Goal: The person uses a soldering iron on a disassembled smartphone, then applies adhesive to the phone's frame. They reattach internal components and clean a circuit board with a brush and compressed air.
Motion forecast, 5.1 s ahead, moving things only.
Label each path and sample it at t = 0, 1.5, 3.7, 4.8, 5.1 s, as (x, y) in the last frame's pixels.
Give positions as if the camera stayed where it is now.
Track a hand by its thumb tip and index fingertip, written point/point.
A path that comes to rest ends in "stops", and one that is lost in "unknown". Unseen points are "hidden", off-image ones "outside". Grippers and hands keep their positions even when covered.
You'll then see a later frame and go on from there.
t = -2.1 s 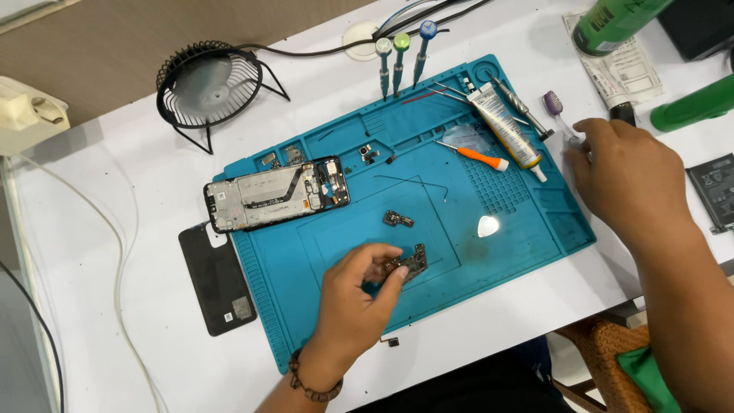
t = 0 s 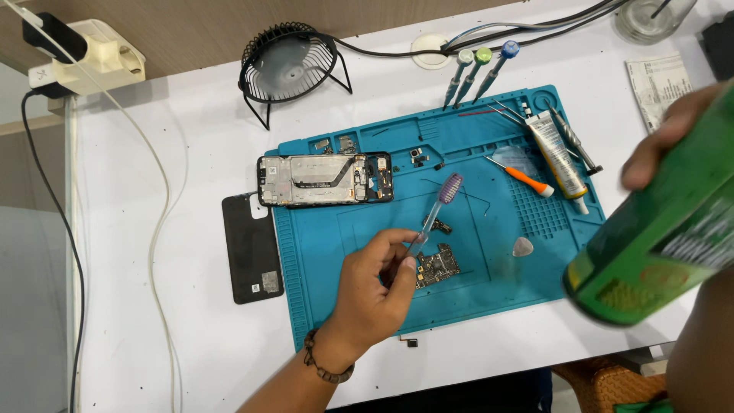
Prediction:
clear toothbrush with purple bristles: (430, 221) (442, 231) (456, 238) (479, 253) (466, 251)
phone main circuit board: (434, 267) (434, 267) (434, 267) (421, 249) (424, 246)
green aerosol spray can: (665, 235) (557, 287) (604, 88) stops
left hand: (413, 260)/(424, 240) (423, 265)/(431, 249) (444, 269)/(446, 255) (402, 241)/(421, 224) (398, 241)/(419, 229)
right hand: outside/(702, 94) (540, 259)/(512, 211) (524, 234)/(496, 219) (485, 263)/(473, 250) (473, 261)/(466, 247)

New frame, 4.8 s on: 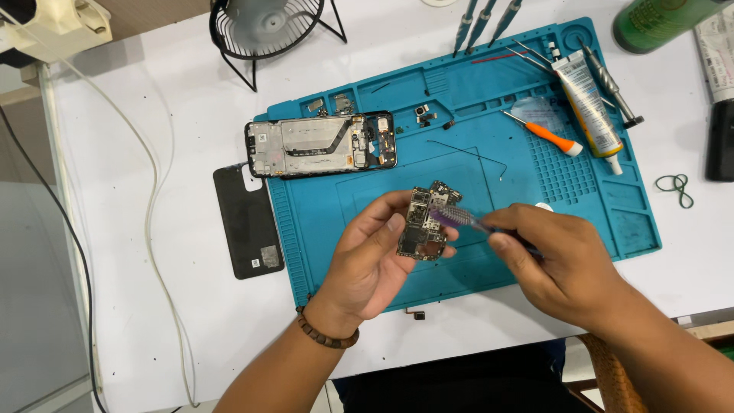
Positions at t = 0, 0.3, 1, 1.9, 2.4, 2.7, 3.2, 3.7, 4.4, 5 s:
clear toothbrush with purple bristles: (491, 229) (475, 227) (456, 232) (473, 216) (469, 221) (471, 222) (468, 224) (467, 217) (464, 225) (462, 223)
phone main circuit board: (424, 225) (426, 223) (408, 212) (422, 198) stops
left hand: (401, 220)/(424, 198) (397, 221)/(421, 205) (386, 224)/(396, 215) (402, 225)/(407, 200) (407, 229)/(409, 199) (414, 233)/(417, 200) (413, 232)/(413, 199) (408, 229)/(410, 194) stops
right hand: (497, 240)/(484, 225) (484, 239)/(476, 222) (455, 250)/(453, 238) (474, 223)/(472, 213) (473, 224)/(471, 216) (474, 225)/(471, 216) (469, 232)/(469, 222) (467, 228)/(468, 220) (464, 233)/(466, 226) (467, 229)/(467, 220)

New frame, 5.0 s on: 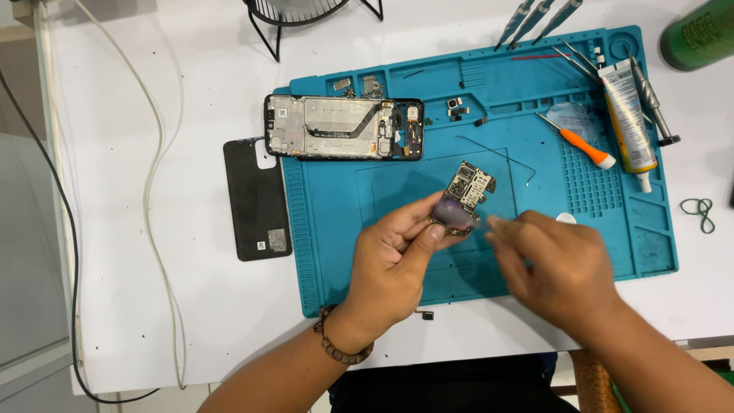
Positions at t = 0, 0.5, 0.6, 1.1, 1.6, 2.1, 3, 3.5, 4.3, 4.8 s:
clear toothbrush with purple bristles: (493, 228) (482, 240) (497, 222) (504, 217) (506, 214) (508, 214) (485, 241) (481, 244) (488, 237) (485, 244)
right hand: (497, 235)/(499, 225) (492, 239)/(498, 234) (496, 236)/(502, 231) (497, 233)/(507, 232) (500, 231)/(508, 232) (501, 233)/(509, 234) (494, 243)/(498, 239) (489, 245)/(497, 244) (495, 243)/(500, 239) (492, 247)/(502, 249)

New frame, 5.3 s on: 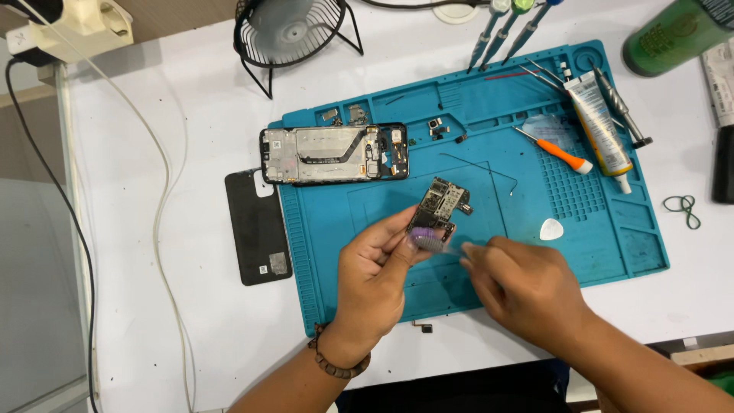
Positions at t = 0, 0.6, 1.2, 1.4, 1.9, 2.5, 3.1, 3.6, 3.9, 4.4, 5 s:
clear toothbrush with purple bristles: (466, 255) (472, 241) (476, 234) (466, 250) (467, 250) (482, 232) (483, 227) (485, 232) (485, 230) (476, 239) (475, 233)
right hand: (478, 254)/(478, 244) (478, 246)/(483, 237) (476, 247)/(482, 244) (470, 254)/(479, 250) (471, 252)/(485, 257) (480, 245)/(488, 245) (483, 243)/(494, 245) (482, 245)/(485, 248) (484, 245)/(491, 241) (479, 251)/(481, 245) (474, 246)/(478, 240)

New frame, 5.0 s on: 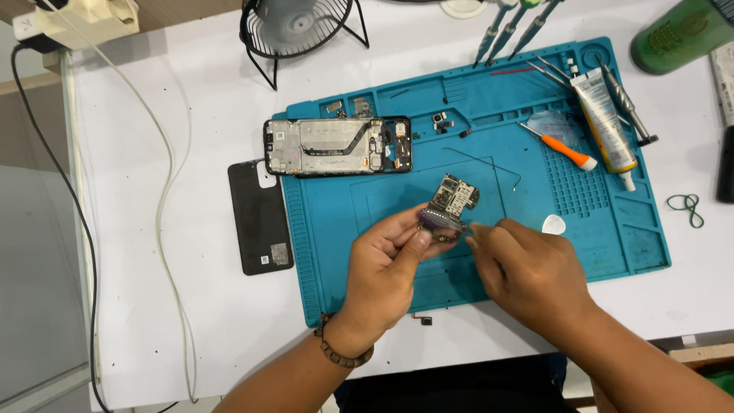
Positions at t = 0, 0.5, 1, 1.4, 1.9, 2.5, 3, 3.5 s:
clear toothbrush with purple bristles: (477, 232) (484, 242) (477, 235) (471, 243) (565, 140) (516, 107) (495, 115) (495, 115)
phone main circuit board: (450, 206) (447, 214) (446, 207) (445, 210) (443, 208) (453, 216) (457, 231) (458, 244)
left hand: (427, 234)/(434, 206) (425, 237)/(432, 209) (425, 237)/(426, 203) (427, 236)/(429, 204) (418, 238)/(417, 196) (426, 245)/(433, 207) (424, 240)/(432, 202) (424, 241)/(437, 211)
right hand: (476, 245)/(480, 239) (489, 236)/(498, 262) (474, 248)/(483, 247) (472, 248)/(479, 245) (571, 153)/(575, 143) (529, 115)/(534, 99) (489, 226)/(480, 203) (491, 250)/(488, 222)

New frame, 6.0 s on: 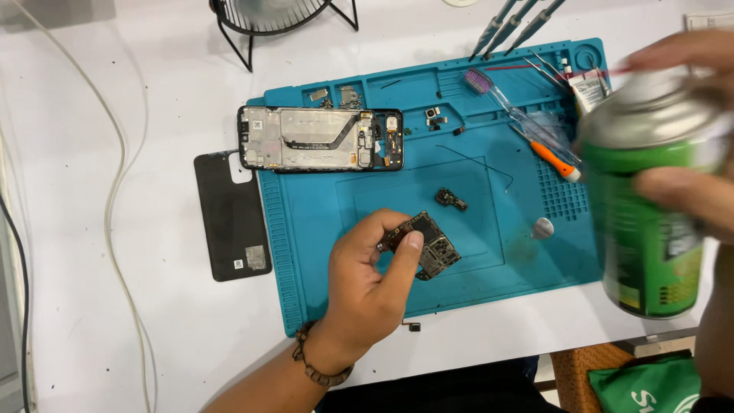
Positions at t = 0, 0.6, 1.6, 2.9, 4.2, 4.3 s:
clear toothbrush with purple bristles: (516, 116) (516, 116) (516, 116) (516, 116) (466, 239) (457, 238)
phone main circuit board: (425, 244) (425, 249) (425, 247) (432, 238) (417, 230) (424, 235)
green aerosol spray can: (650, 195) (559, 168) (660, 154) (650, 51) stops
left hand: (415, 233)/(422, 248) (416, 237)/(424, 249) (416, 235)/(422, 250) (422, 229)/(432, 233) (408, 219)/(411, 213) (414, 226)/(418, 224)
right hand: (602, 185)/(591, 82) (527, 132)/(513, 65) (650, 118)/(632, 73) (615, 89)/(638, 60) (483, 257)/(470, 230) (476, 252)/(460, 226)

